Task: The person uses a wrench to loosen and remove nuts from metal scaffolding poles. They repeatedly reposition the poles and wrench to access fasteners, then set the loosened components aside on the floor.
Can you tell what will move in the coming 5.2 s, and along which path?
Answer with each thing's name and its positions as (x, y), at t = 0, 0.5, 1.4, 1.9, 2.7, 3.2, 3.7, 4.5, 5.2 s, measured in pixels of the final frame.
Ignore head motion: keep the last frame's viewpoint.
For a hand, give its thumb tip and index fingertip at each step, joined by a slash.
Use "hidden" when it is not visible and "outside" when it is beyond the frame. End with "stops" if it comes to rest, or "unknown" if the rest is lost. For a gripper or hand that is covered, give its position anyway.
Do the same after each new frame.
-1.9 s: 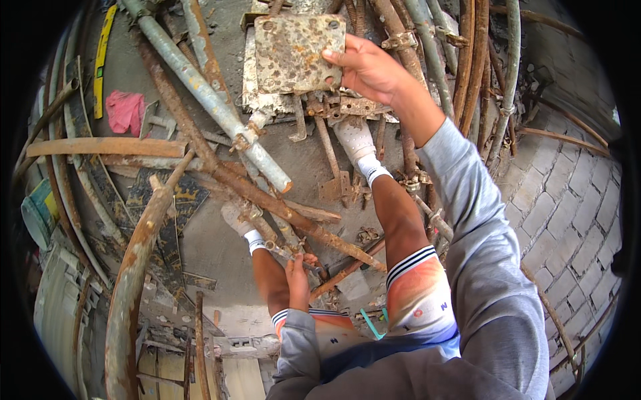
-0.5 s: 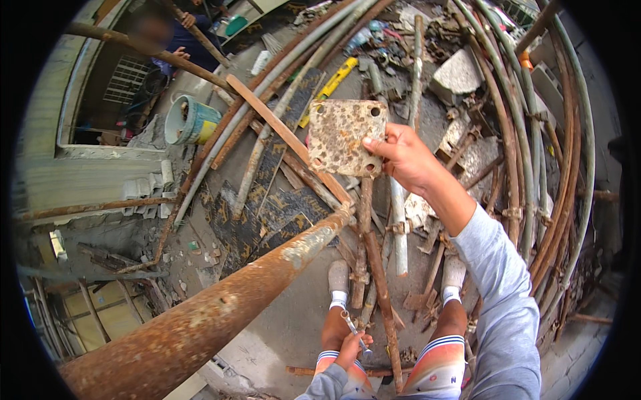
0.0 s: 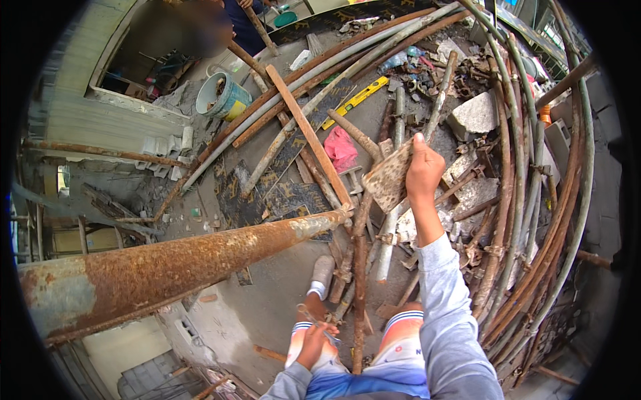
square rusty metal base plate: (391, 176) (290, 69) (250, 34) hidden hidden hidden hidden hidden hidden
silver wrench: (316, 320) (316, 329) (326, 313) (331, 304) (463, 304) (454, 336) (424, 264) (340, 265) hidden
short galvanized scaffolding pole: (393, 208) (393, 208) (393, 208) (393, 208) (388, 189) (389, 190) (383, 229) (343, 245) (337, 306)
dark rusty scaffolding clamp: hidden hidden hidden hidden (409, 120) (403, 117) (408, 145) (414, 203) (409, 316)
left hand: (325, 325)/(330, 327) (315, 314)/(323, 317) (302, 302)/(309, 307) (337, 309)/(344, 316) (378, 278)/(369, 267) (389, 259)/(381, 259) (358, 320)/(352, 321) (251, 317)/(246, 303) (245, 299)/(245, 289)
right hand: (412, 136)/(410, 159) (322, 35)/(317, 58) (267, 14)/(265, 25) (368, 253)/(366, 255) (455, 314)/(453, 315) (448, 342)/(446, 346) (412, 273)/(409, 283) (322, 258)/(323, 257) (331, 305)/(323, 299)

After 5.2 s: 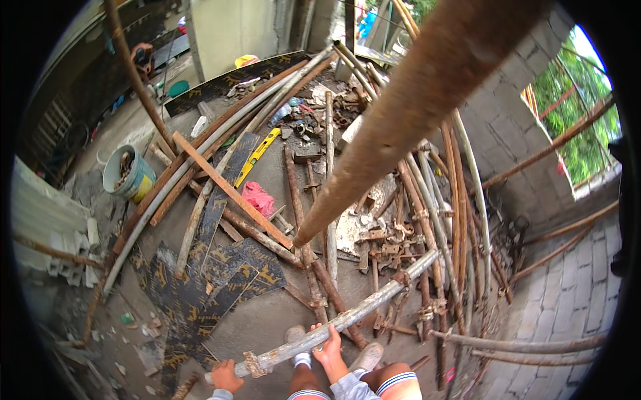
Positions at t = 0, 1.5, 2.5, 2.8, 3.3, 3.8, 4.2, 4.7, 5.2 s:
silver wrench: hidden (251, 302) (275, 288) (255, 255) (246, 255) (263, 261) (257, 266) (256, 266) (254, 262)
short galvanized scaffolding pole: (335, 325) (205, 316) (225, 290) (236, 278) (218, 278) (247, 284) (240, 285) stops
dark rusty scaffolding clamp: (403, 280) (238, 248) (250, 255) (249, 256) (222, 250) (245, 254) (240, 256) stops
left hand: (240, 377)/(234, 367) (223, 385)/(217, 377) (223, 320)/(212, 308) (240, 288)/(229, 282) (224, 286)/(214, 285) (249, 292)/(239, 285) (242, 293)/(235, 287) stops
right hand: (332, 324)/(321, 325) (245, 311)/(247, 316) (278, 295)/(282, 294) (262, 264)/(261, 256) (255, 267)/(253, 260) (269, 268)/(274, 269) (264, 274)/(262, 269) (264, 276)/(260, 270) (264, 269)/(257, 264)

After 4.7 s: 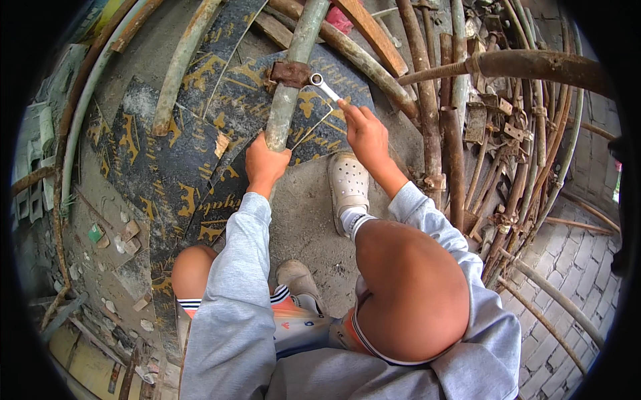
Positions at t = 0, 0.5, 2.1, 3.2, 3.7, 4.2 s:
silver wrench: (332, 94) (326, 85) (302, 112) (328, 60) (280, 101) (318, 119)
short galvanized scaffolding pole: (277, 130) (271, 132) (280, 125) (267, 142) (270, 124) (276, 146)
dark rusty scaffolding clamp: (290, 74) (284, 74) (284, 91) (280, 88) (279, 87) (288, 85)
left hand: (284, 149)/(274, 137) (280, 150)/(270, 137) (280, 152)/(275, 142) (277, 155)/(258, 154) (280, 159)/(262, 151) (286, 160)/(277, 153)
right hand: (347, 115)/(340, 103) (344, 103)/(334, 91) (262, 176)/(269, 168) (350, 9)/(352, 10) (199, 142)/(214, 133) (298, 175)/(302, 167)

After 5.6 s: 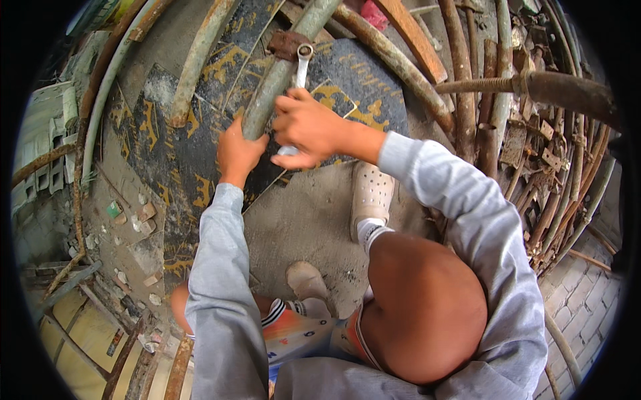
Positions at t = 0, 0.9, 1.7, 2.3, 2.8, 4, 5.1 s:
silver wrench: (299, 90) (356, 24) (287, 83) (360, 72) (358, 79) (346, 103) (367, 126)
short galvanized scaffolding pole: (256, 120) (267, 121) (271, 98) (259, 118) (262, 118) (253, 111) (241, 115)
dark rusty scaffolding clamp: (289, 47) (291, 48) (293, 48) (291, 46) (296, 48) (312, 51) (324, 49)
left hand: (262, 134)/(247, 119) (267, 137)/(243, 121) (262, 136)/(247, 126) (264, 134)/(248, 120) (267, 134)/(245, 117) (258, 139)/(248, 124) (328, 69)/(313, 51)
right hand: (280, 162)/(291, 142) (389, 4)/outside (230, 156)/(242, 146) (386, 108)/(385, 92) (383, 113)/(385, 104) (344, 124)/(342, 142) (367, 148)/(376, 161)

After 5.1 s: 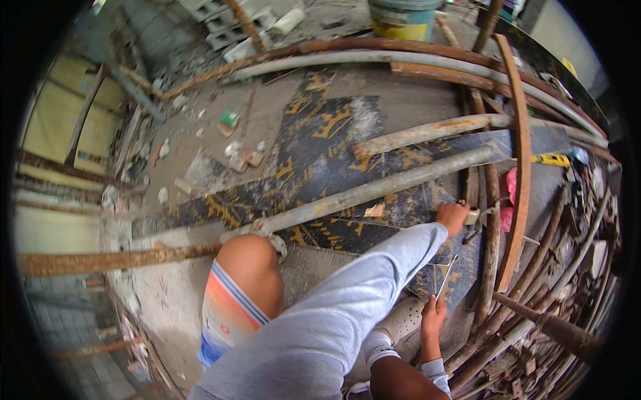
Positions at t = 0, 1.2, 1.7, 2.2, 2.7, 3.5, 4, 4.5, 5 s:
silver wrench: (446, 280) (432, 277) (434, 277) (423, 272) (432, 278) (440, 261) (401, 233) (411, 215) (393, 177)
short galvanized scaffolding pole: (371, 190) (371, 190) (377, 184) (460, 181) (439, 205) (464, 209) (468, 213) (467, 210) (446, 154)
left hand: (460, 226)/(463, 207) (385, 95)/(366, 94) (367, 207)/(363, 184) (462, 202)/(460, 182) (332, 231)/(336, 205) (363, 228)/(365, 212) (370, 233)/(367, 219) (359, 230)/(356, 218) (360, 227)/(353, 214)
right hand: (432, 292)/(428, 304) (422, 294)/(424, 301) (427, 297)/(427, 307) (417, 291)/(420, 291) (423, 296)/(423, 303) (434, 285)/(434, 291) (410, 264)/(413, 249) (429, 229)/(432, 224) (412, 180)/(431, 178)

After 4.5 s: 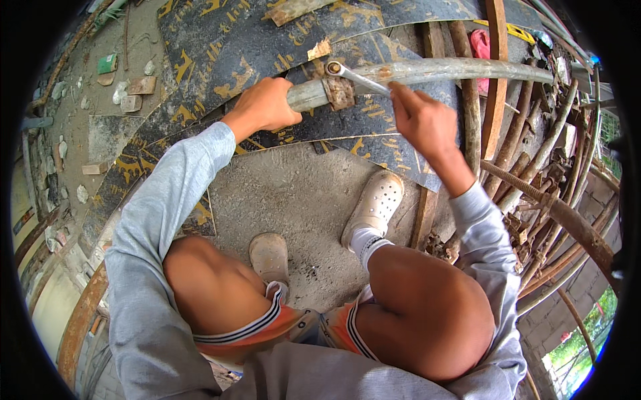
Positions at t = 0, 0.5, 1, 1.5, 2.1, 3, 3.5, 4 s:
silver wrench: (363, 81) (326, 37) (351, 71) (315, 115) (298, 123) (289, 84) (273, 81) (256, 80)
short galvanized scaffolding pole: (421, 70) (369, 4) (362, 52) (392, 113) (353, 118) (330, 92) (337, 81) (315, 93)
left hand: (296, 118)/(285, 103) (295, 114)/(280, 101) (243, 163)/(241, 145) (224, 160)/(221, 137) (224, 146)/(229, 120) (232, 148)/(227, 121) (236, 130)/(230, 101) (241, 137)/(239, 128)
right hand: (394, 96)/(396, 89) (357, 35)/(385, 31) (379, 86)/(405, 67) (357, 136)/(362, 110) (338, 142)/(322, 120) (318, 84)/(310, 69) (303, 82)/(295, 67) (268, 57)/(260, 53)

